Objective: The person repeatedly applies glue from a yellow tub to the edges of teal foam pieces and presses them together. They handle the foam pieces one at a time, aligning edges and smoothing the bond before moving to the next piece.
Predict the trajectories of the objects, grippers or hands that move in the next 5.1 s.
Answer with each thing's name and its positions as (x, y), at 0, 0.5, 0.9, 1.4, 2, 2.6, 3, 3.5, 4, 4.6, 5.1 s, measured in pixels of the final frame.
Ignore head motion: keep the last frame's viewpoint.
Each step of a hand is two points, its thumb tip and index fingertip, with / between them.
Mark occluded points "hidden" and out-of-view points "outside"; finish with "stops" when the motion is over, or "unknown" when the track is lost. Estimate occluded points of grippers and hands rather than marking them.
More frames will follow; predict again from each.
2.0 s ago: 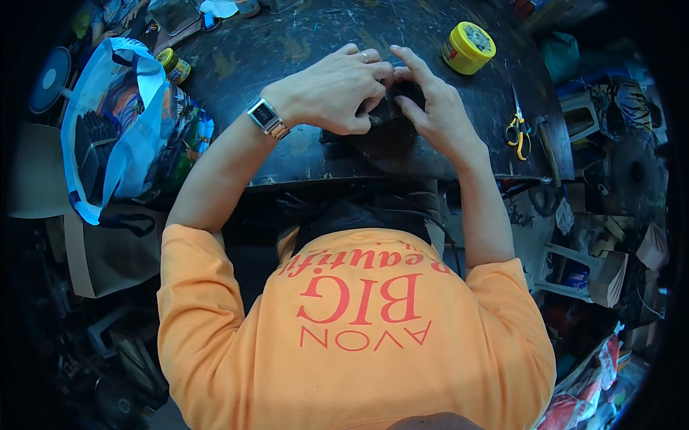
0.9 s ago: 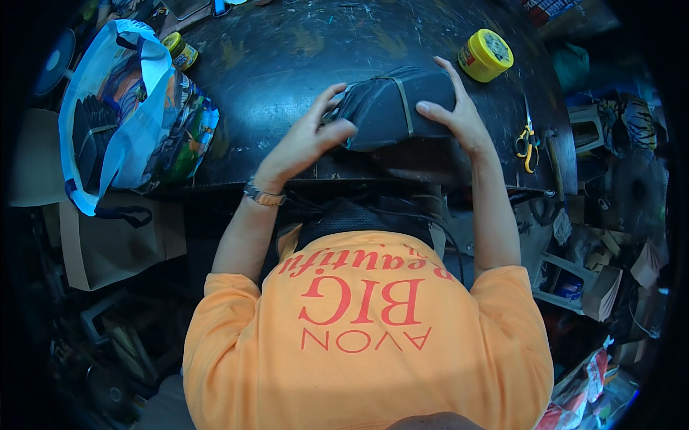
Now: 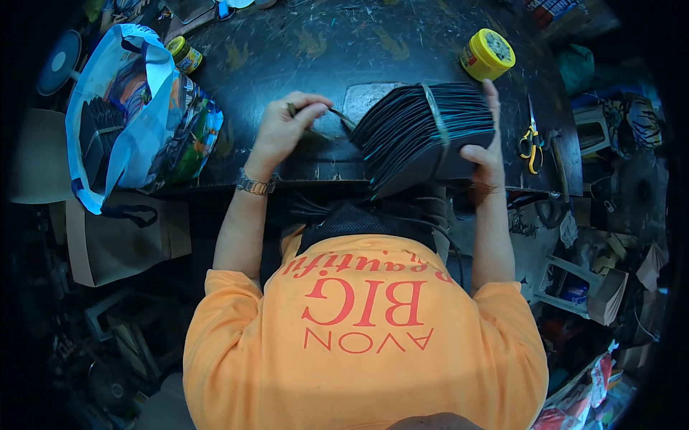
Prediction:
stack of teal and black foam pieces: (425, 134) (447, 117) (447, 113) (445, 114) (445, 113) (443, 102) (381, 117) (417, 122) (396, 122) (412, 127) (410, 125)
thin tie strap: (336, 114) (309, 120) (305, 141) hidden hidden (105, 125) stops
teal foam piece with black edge: hidden hidden hidden hidden hidden hidden (384, 113) (422, 131) (397, 118) (414, 123) (413, 120)
yellow-handled scissors: (532, 140) (532, 140) (532, 140) (532, 140) (532, 140) (532, 140) (532, 140) (532, 140) (532, 140) (538, 129) (541, 129)
left hand: (322, 107)/(329, 105) (323, 139)/(316, 109) (284, 111)/(294, 115) (128, 95)/(135, 103) (210, 102)/(210, 69) (375, 98)/(411, 115) (376, 107)/(390, 108) (411, 157)/(383, 84) (396, 100)/(395, 113) (415, 113)/(402, 101) (417, 119)/(381, 111)
right hand: (464, 151)/(485, 81) (464, 131)/(507, 96) (464, 131)/(507, 96) (466, 132)/(505, 95) (466, 132)/(505, 96) (432, 138)/(485, 106) (391, 198)/(378, 171) (409, 156)/(453, 95) (448, 127)/(464, 102) (518, 140)/(528, 129) (486, 76)/(501, 61)

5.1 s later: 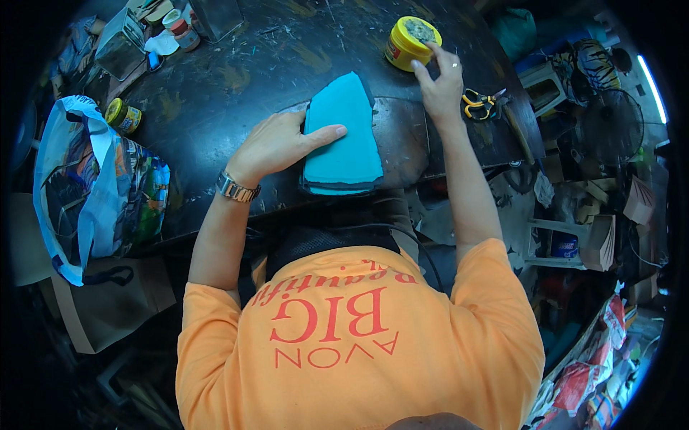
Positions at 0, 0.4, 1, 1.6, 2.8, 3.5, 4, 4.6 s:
yellow glue tub: (412, 45) (397, 47) (336, 46) (337, 51) (336, 47) (345, 54) (348, 54) (351, 56)
yellow tub lid: (418, 33) (401, 29) (335, 34) (337, 34) (336, 33) (350, 10) (399, 47) (448, 66)
left hand: (344, 130)/(313, 129) (309, 84)/(304, 81) (350, 73)/(329, 29) (273, 47)/(263, 33) (306, 80)/(297, 47) (347, 79)/(331, 35) stops
right hand: (414, 65)/(427, 45) (376, 36)/(400, 13) (318, 50)/(331, 19) (319, 51)/(333, 20) (319, 46)/(337, 15) (341, 15)/(347, 8) (422, 48)/(396, 37) (468, 52)/(442, 52)

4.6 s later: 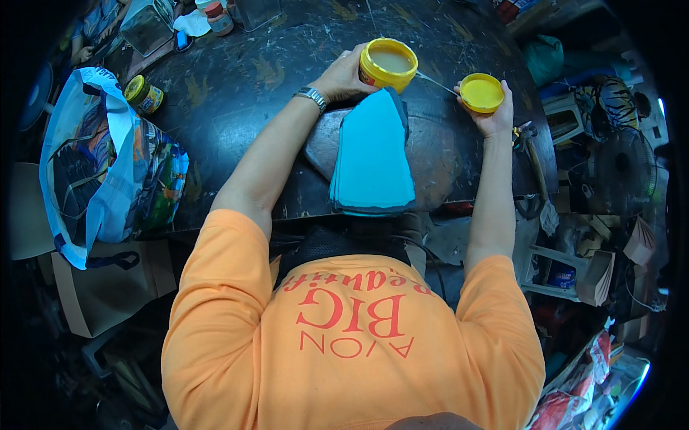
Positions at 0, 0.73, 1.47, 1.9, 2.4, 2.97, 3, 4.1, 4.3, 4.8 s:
yellow tub lid: (481, 92) (526, 130) (524, 303) (557, 240) (541, 212) (519, 226) (518, 226) (502, 146) (486, 136) (489, 140)
left hand: (382, 92)/(374, 45) (373, 57)/(373, 37) (462, 206)/(455, 200) (464, 272)/(457, 267) (454, 263)/(470, 253) (469, 219)/(487, 210) (469, 220)/(487, 211) (287, 174)/(284, 170) (246, 185)/(248, 175) (235, 194)/(235, 187)
right hand: (503, 82)/(477, 76) (559, 133)/(525, 90) (485, 273)/(503, 171) (546, 207)/(566, 165) (569, 199)/(551, 155) (553, 192)/(511, 146) (554, 193)/(510, 144) (519, 128)/(506, 117) (497, 122)/(501, 115) (476, 133)/(489, 114)

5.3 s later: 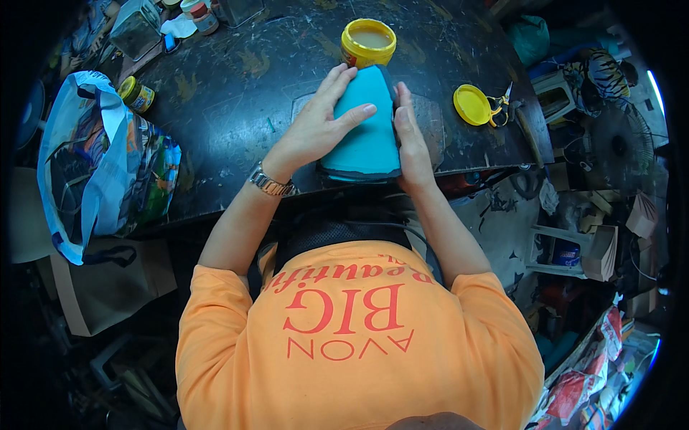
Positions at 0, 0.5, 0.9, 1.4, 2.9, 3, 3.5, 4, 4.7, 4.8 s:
teal foam piece with black edge: (363, 125) (361, 128) (360, 129) (358, 130) (354, 134) stops
left hand: (368, 109)/(352, 68) (367, 122)/(357, 78) (368, 122)/(356, 84) (361, 114)/(359, 86) (354, 119)/(358, 94) (356, 118)/(358, 93) (355, 120)/(354, 95) (356, 120)/(359, 92) (361, 120)/(348, 81) (361, 119)/(342, 77)
right hand: (402, 107)/(400, 88) (411, 76)/(413, 57) (368, 33)/(378, 39) (412, 67)/(398, 55) (390, 96)/(367, 72) (394, 101)/(370, 77) (405, 119)/(390, 95) (401, 122)/(378, 96) (395, 106)/(370, 75) (398, 111)/(373, 80)

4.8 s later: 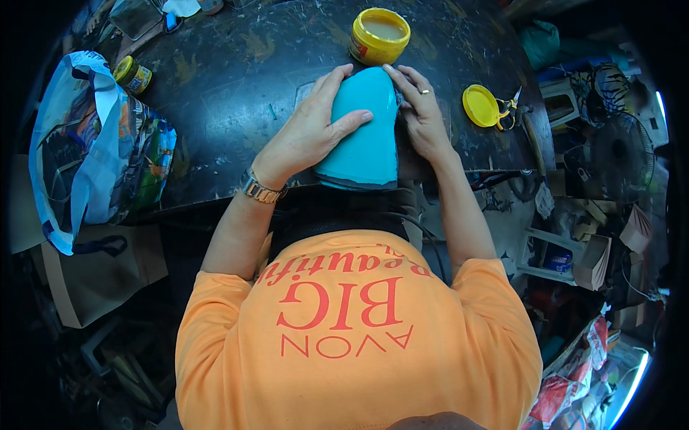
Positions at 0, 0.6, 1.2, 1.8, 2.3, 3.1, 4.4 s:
stack of teal and black foam pieces: (361, 131) (361, 131) (361, 128) (355, 178) (369, 133) (354, 135) (359, 132)
teal foam piece with black edge: (361, 129) (361, 129) (362, 126) (377, 107) (462, 82) (509, 61) (508, 61)
left hand: (369, 112)/(352, 67) (370, 113)/(353, 67) (367, 113)/(352, 67) (371, 107)/(342, 47) (370, 122)/(372, 72) (359, 135)/(355, 86) (359, 124)/(356, 80)
right hand: (405, 106)/(383, 72) (402, 100)/(382, 65) (424, 142)/(438, 103) (386, 152)/(442, 96) (475, 100)/(513, 74) (511, 79)/(540, 77) (543, 141)/(561, 129)

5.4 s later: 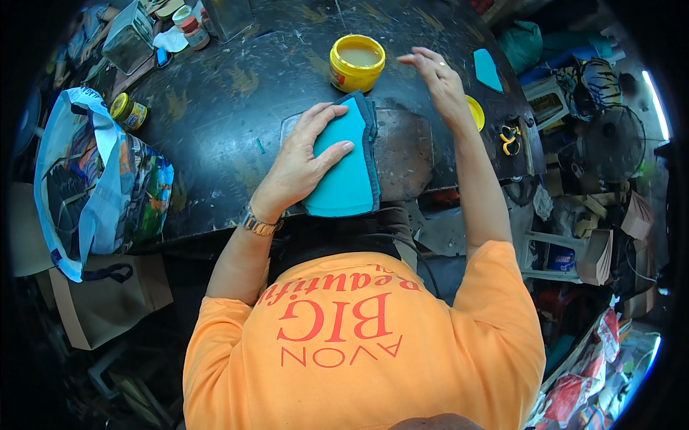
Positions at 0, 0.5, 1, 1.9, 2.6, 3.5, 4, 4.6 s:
stack of teal and black foam pieces: (343, 158) (343, 158) (343, 161) (343, 162) (343, 162) (344, 160) (341, 161) (359, 179)
teal foam piece with black edge: (340, 159) (341, 160) (341, 162) (340, 164) (340, 163) (340, 162) (338, 161) (335, 142)
yellow tub lid: (475, 113) (475, 113) (475, 113) (475, 113) (475, 113) (475, 113) (481, 133) (490, 141)
left hand: (350, 147)/(342, 110) (351, 144)/(345, 109) (348, 145)/(345, 113) (346, 148)/(341, 115) (348, 149)/(342, 113) (347, 147)/(328, 105) (346, 146)/(325, 117) (314, 130)/(319, 121)
right hand: (418, 62)/(403, 62) (364, 40)/(372, 27) (399, 116)/(371, 95) (391, 146)/(374, 130) (391, 140)/(365, 129) (421, 142)/(409, 127) (465, 142)/(502, 118) (359, 188)/(397, 111)

